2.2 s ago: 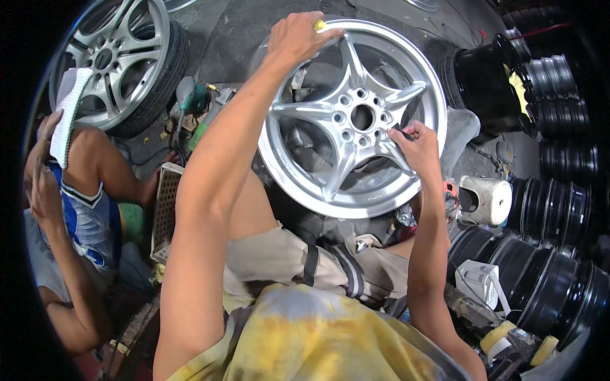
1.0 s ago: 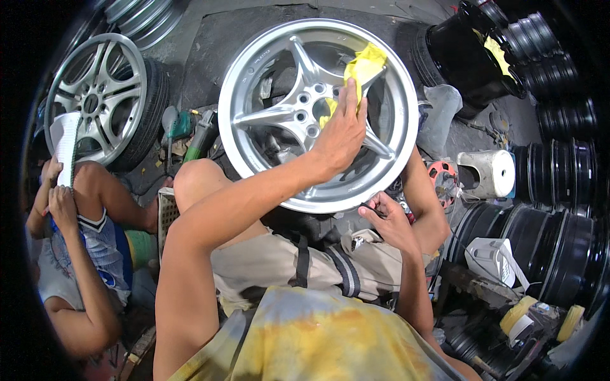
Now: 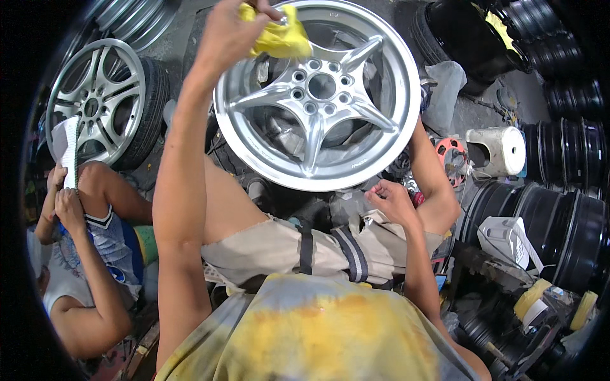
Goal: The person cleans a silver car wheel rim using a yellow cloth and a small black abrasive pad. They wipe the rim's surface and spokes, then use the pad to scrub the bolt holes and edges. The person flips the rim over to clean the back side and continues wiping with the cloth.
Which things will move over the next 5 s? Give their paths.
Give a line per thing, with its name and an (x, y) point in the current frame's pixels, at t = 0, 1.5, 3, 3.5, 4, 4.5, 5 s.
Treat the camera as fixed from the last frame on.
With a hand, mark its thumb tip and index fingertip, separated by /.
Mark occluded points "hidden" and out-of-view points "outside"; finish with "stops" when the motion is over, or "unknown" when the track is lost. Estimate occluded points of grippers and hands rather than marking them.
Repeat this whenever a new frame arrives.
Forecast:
yellow cloth: (277, 35) (252, 128) (251, 121) (252, 120) stops
small black abrasive pad: (380, 194) hidden hidden (374, 184) (365, 189) hidden hidden
left hand: (281, 23)/(275, 18) (251, 100)/(258, 89) (252, 92)/(259, 83) (255, 92)/(259, 81) (256, 89)/(261, 77) stops
right hand: (367, 196)/(373, 195) (350, 174)/(347, 164) (352, 193)/(356, 183) (368, 184)/(367, 183) (363, 188)/(361, 186) (355, 186)/(357, 175) (364, 190)/(367, 177)

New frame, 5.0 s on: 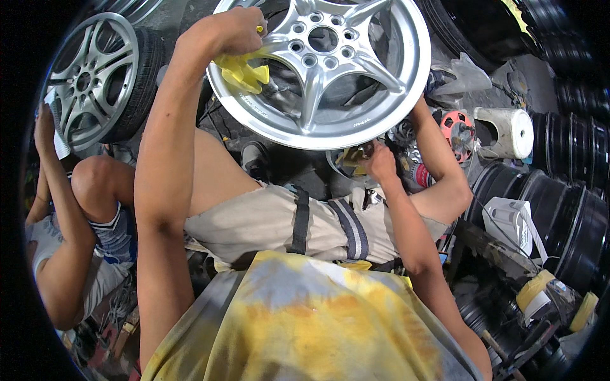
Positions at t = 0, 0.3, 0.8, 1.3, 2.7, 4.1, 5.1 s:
right hand: (366, 157)/(369, 143) (356, 159)/(354, 147) (375, 156)/(369, 148) (358, 158)/(364, 155) (376, 154)/(378, 156) (352, 174)/(355, 154) (359, 150)/(365, 144)

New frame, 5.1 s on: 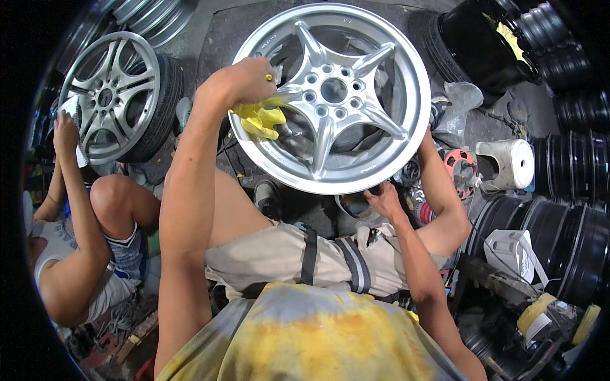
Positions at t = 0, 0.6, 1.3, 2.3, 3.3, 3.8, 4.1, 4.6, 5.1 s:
yellow cloth: (259, 117) (322, 65) (343, 75) (329, 163) (358, 189) (380, 163) (351, 171) (308, 70) (305, 77)
small black abrasive pad: (374, 190) (372, 192) (376, 191) (379, 203) (391, 194) (388, 184) (365, 177) (353, 93) (346, 83)
left hand: (269, 89)/(269, 83) (306, 86)/(299, 70) (330, 90)/(331, 79) (379, 155)/(365, 143) (387, 176)/(375, 174) (399, 160)/(388, 157) (385, 117)/(367, 134) (330, 33)/(315, 27) (359, 48)/(329, 49)
right hand: (365, 191)/(371, 184) (363, 195)/(369, 186) (367, 191)/(369, 186) (378, 196)/(381, 192) (392, 190)/(392, 190) (372, 176)/(371, 167) (364, 183)/(363, 177) (354, 103)/(355, 93) (352, 90)/(349, 81)

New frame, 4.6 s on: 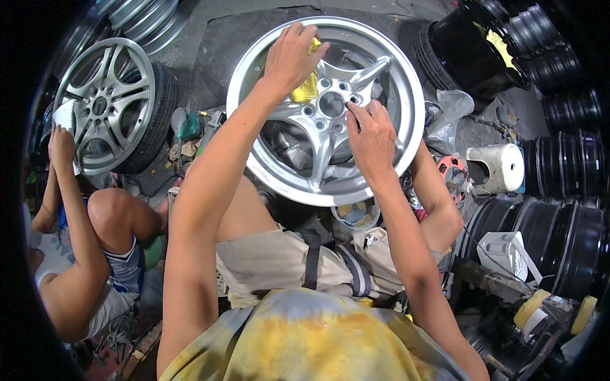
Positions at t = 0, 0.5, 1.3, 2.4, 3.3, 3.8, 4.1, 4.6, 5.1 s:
small black abrasive pad: (351, 108) (344, 97) (347, 103) (348, 105) (348, 103) (344, 97) (343, 94) (347, 96) (350, 103)
left hand: (329, 47)/(314, 41) (356, 62)/(326, 62) (353, 60)/(326, 62) (352, 58)/(329, 58) stops
right hand: (351, 117)/(352, 108) (349, 104)/(347, 95) (351, 109)/(350, 104) (352, 111)/(351, 107) (353, 109)/(353, 106) (348, 102)/(348, 98) (350, 99)/(350, 95) (352, 103)/(352, 99) (353, 108)/(354, 103)

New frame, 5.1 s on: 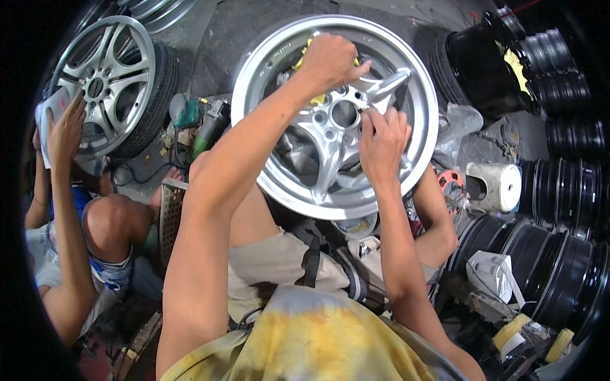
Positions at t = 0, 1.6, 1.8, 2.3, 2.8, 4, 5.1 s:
yellow cloth: (311, 81) (318, 111) (299, 107) (308, 75) (318, 40) (335, 114) (335, 114)
small black abrasive pad: (362, 111) (401, 135) (402, 141) (382, 130) (413, 142) (402, 144) (386, 197)
white lined paper sheet: (53, 114) (53, 114) (53, 114) (53, 114) (53, 114) (350, 42) (525, 282)
left hand: (367, 62)/(344, 58) (335, 150)/(344, 139) (311, 80)/(315, 79) (301, 95)/(298, 81) (322, 97)/(327, 92) (309, 17)/(307, 18) (505, 243)/(500, 237)
right hand: (364, 117)/(366, 112) (393, 125)/(393, 127) (394, 127)/(396, 133) (370, 127)/(376, 118) (404, 135)/(409, 135) (395, 137)/(406, 132) (375, 199)/(386, 193)

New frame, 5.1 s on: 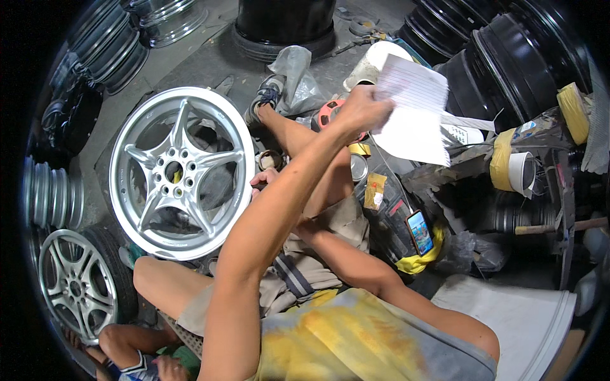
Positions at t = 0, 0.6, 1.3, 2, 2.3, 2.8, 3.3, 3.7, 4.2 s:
small black abrasive pad: (260, 186) (273, 198) (278, 195) (276, 195) (277, 194) (287, 186) (260, 154) (197, 154) (191, 151)
white lined paper sheet: (412, 110) (491, 107) (506, 113) (500, 119) (495, 123) (486, 120) stops
left hand: (396, 104)/(390, 105) (477, 105)/(471, 98) (501, 115)/(494, 109) (493, 106)/(484, 108) (487, 113)/(472, 107) (426, 68)/(407, 57) (134, 136)/(134, 137) (181, 173)/(183, 155) (111, 167)/(113, 158)
right hand: (254, 196)/(257, 183) (268, 199)/(271, 193) (271, 197)/(274, 190) (270, 198)/(275, 189) (269, 199)/(274, 191) (273, 187)/(275, 174) (249, 158)/(248, 153) (195, 158)/(197, 152) (192, 153)/(191, 147)

